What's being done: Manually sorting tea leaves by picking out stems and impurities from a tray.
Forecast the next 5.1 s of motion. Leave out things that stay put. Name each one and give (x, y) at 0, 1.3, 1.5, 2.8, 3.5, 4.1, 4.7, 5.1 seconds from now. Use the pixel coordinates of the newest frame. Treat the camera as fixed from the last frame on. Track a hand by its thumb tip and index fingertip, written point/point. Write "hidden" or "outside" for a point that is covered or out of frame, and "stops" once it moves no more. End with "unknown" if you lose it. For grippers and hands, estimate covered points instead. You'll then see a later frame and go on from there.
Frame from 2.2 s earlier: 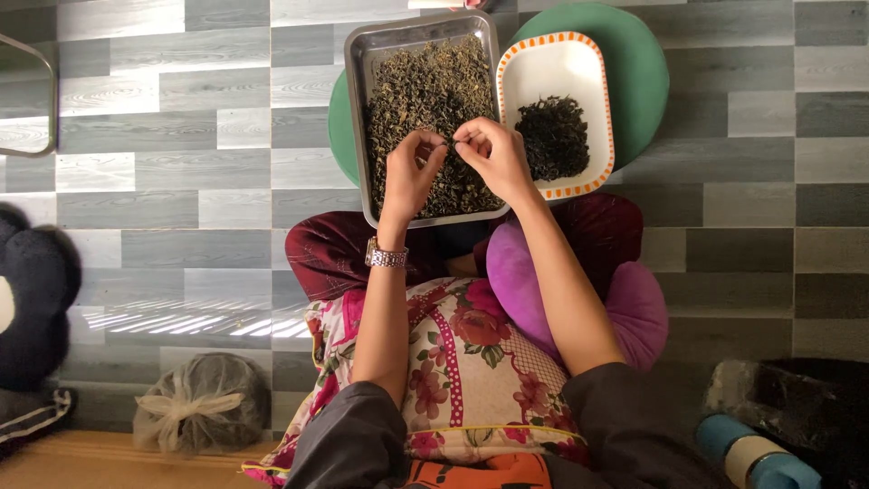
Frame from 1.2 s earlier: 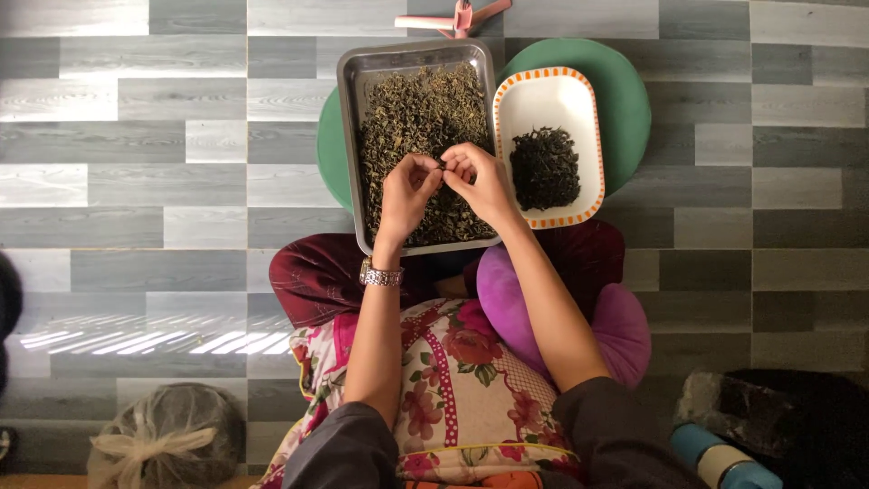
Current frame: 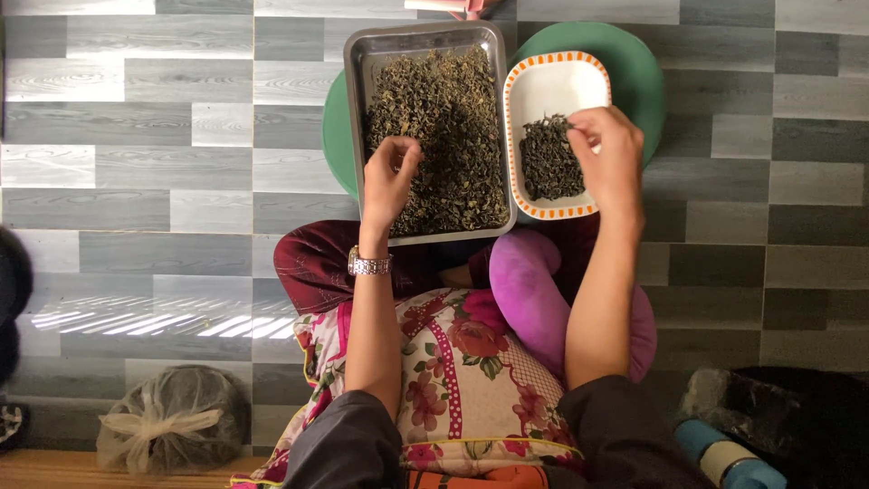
dark tea leaf piece: hidden (442, 159) (443, 155) (511, 151) hidden hidden hidden hidden
left hand: (417, 146)/(418, 147) (438, 166)/(436, 152) (440, 163)/(437, 147) (418, 159)/(420, 155) (413, 167)/(415, 167) (447, 161)/(448, 183) (450, 160)/(448, 175) (446, 163)/(448, 172)
right hand: (569, 128)/(566, 120) (449, 165)/(446, 152) (449, 160)/(446, 149) (510, 158)/(509, 150) (559, 148)/(557, 146) (571, 140)/(574, 130) (509, 155)/(498, 141) (502, 156)/(493, 144)

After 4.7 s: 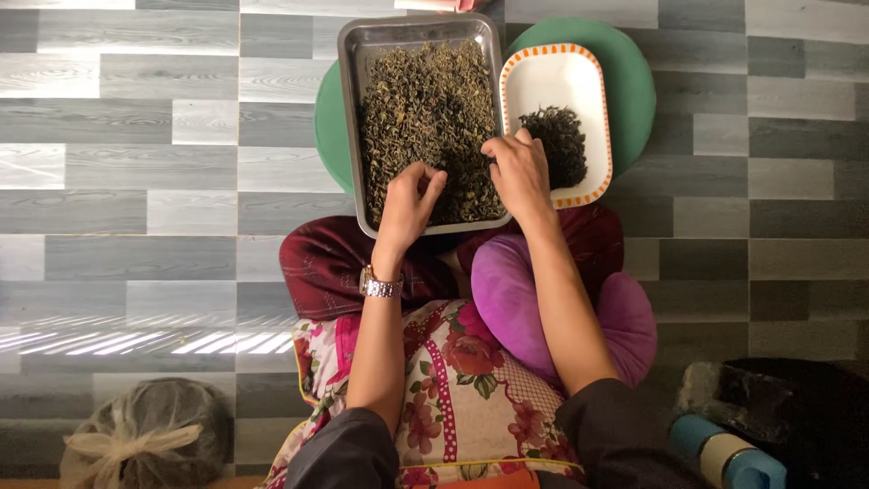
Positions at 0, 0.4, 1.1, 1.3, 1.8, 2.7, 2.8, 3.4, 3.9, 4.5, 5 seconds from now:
left hand: (441, 170)/(439, 185) (437, 173)/(439, 182) (444, 175)/(445, 176) (451, 176)/(449, 168) (451, 173)/(453, 175) (441, 172)/(442, 168) (436, 171)/(435, 168) (427, 165)/(427, 180) (433, 168)/(433, 180) (425, 166)/(428, 174) (378, 155)/(407, 163)
right hand: (495, 165)/(485, 151) (488, 166)/(479, 154) (478, 158)/(474, 154) (463, 164)/(458, 161) (459, 173)/(454, 166) (470, 162)/(468, 156) (472, 161)/(469, 155) (561, 131)/(560, 126) (448, 142)/(447, 128) (457, 143)/(457, 138) (430, 156)/(423, 142)

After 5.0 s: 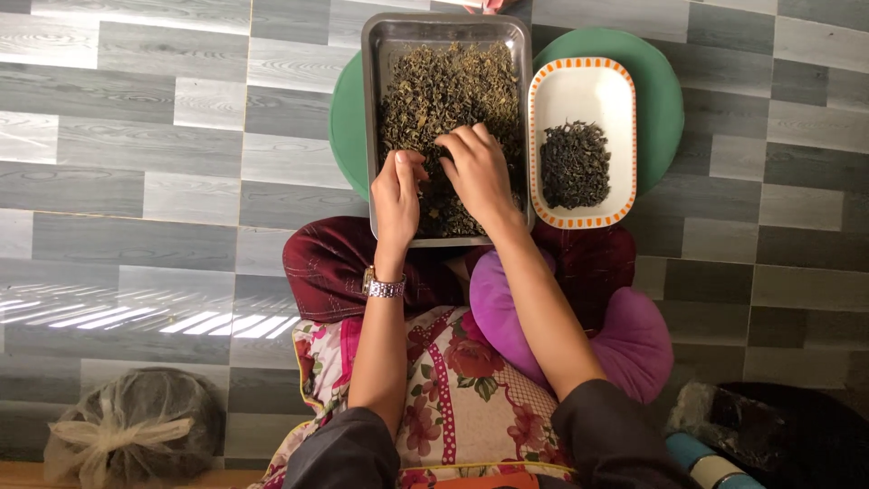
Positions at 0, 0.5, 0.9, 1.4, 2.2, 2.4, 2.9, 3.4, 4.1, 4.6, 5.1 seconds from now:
dark tea leaf piece: hidden hidden hidden hidden (445, 165) (444, 165) (443, 164) (446, 167) (470, 165) hidden hidden
left hand: (397, 156)/(424, 165) (394, 159)/(426, 167) (400, 160)/(430, 168) (419, 162)/(433, 169) (443, 171)/(439, 156) (442, 171)/(440, 163) (436, 169)/(438, 163) (445, 176)/(438, 162) (447, 179)/(446, 169) (439, 174)/(439, 164) (444, 175)/(437, 163)
right hand: (443, 157)/(438, 143) (443, 161)/(439, 150) (448, 163)/(445, 149) (446, 160)/(444, 154) (448, 167)/(446, 161) (449, 167)/(444, 161) (447, 168)/(444, 164) (453, 168)/(450, 164) (480, 160)/(476, 157) (531, 146)/(529, 145) (450, 184)/(450, 172)

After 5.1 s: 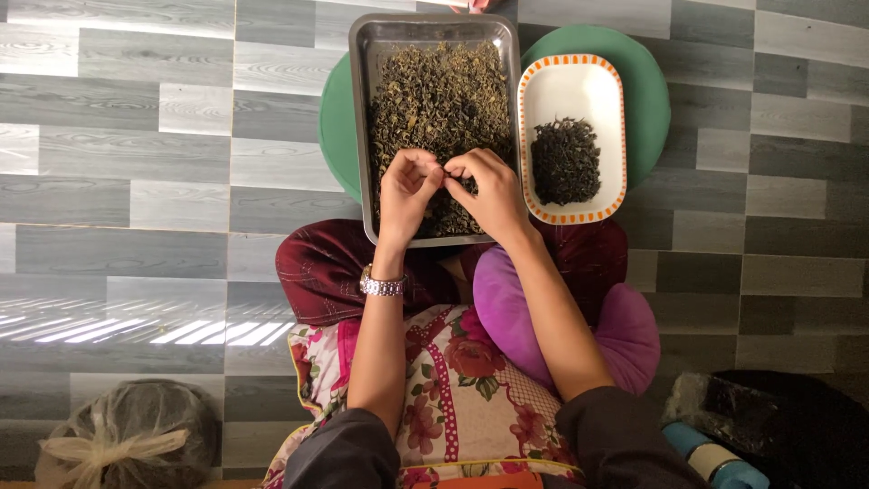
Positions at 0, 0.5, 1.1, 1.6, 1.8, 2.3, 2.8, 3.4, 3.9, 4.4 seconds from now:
left hand: (441, 172)/(434, 160) (443, 164)/(441, 156) (471, 132)/(472, 119) (446, 134)/(447, 124) (453, 136)/(454, 129) (500, 147)/(492, 140) (499, 152)/(493, 138) (494, 146)/(494, 132) (484, 142)/(489, 131) (506, 148)/(519, 137)
right hand: (447, 179)/(447, 168) (502, 141)/(496, 142) (560, 134)/(556, 134) (553, 146)/(551, 138) (550, 147)/(547, 138) (513, 147)/(509, 143) (495, 142)/(493, 147) (509, 137)/(500, 134) (504, 141)/(499, 133) (513, 127)/(486, 130)

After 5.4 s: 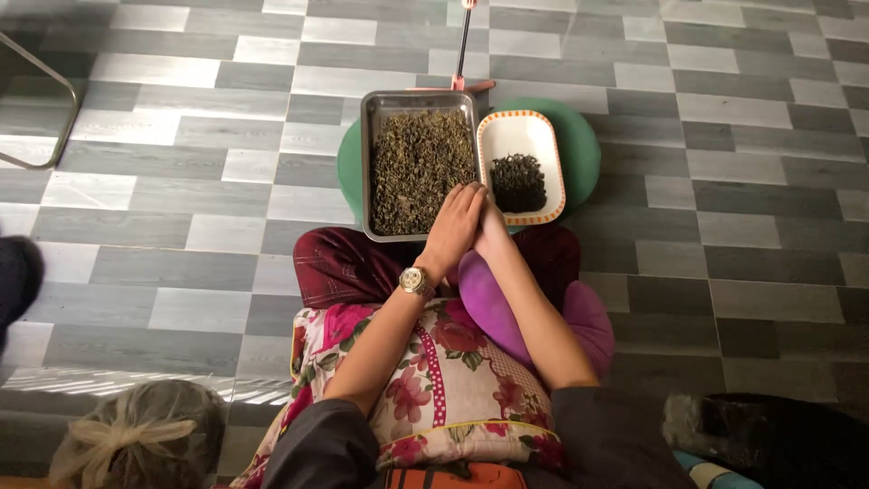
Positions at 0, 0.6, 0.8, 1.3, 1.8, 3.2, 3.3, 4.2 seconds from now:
left hand: (480, 202)/(481, 186) (456, 211)/(439, 183) (440, 215)/(423, 183) (432, 216)/(412, 185) (430, 213)/(418, 184) (431, 198)/(430, 185) (431, 199)/(431, 185) (435, 206)/(437, 196)
right hand: (483, 188)/(468, 187) (523, 164)/(509, 160) (520, 162)/(517, 153) (445, 210)/(445, 189) (437, 210)/(442, 186) (435, 198)/(436, 189) (435, 198)/(438, 190) (444, 202)/(444, 197)

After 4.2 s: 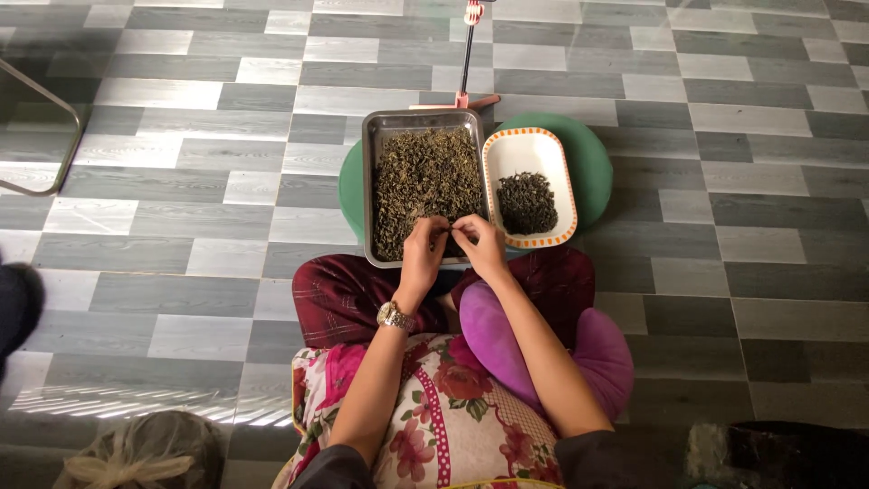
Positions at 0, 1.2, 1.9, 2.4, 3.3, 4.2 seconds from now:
left hand: (444, 231)/(446, 221) (451, 234)/(443, 235) (440, 229)/(443, 236) (428, 228)/(430, 225) (432, 227)/(438, 216) (435, 228)/(427, 215)

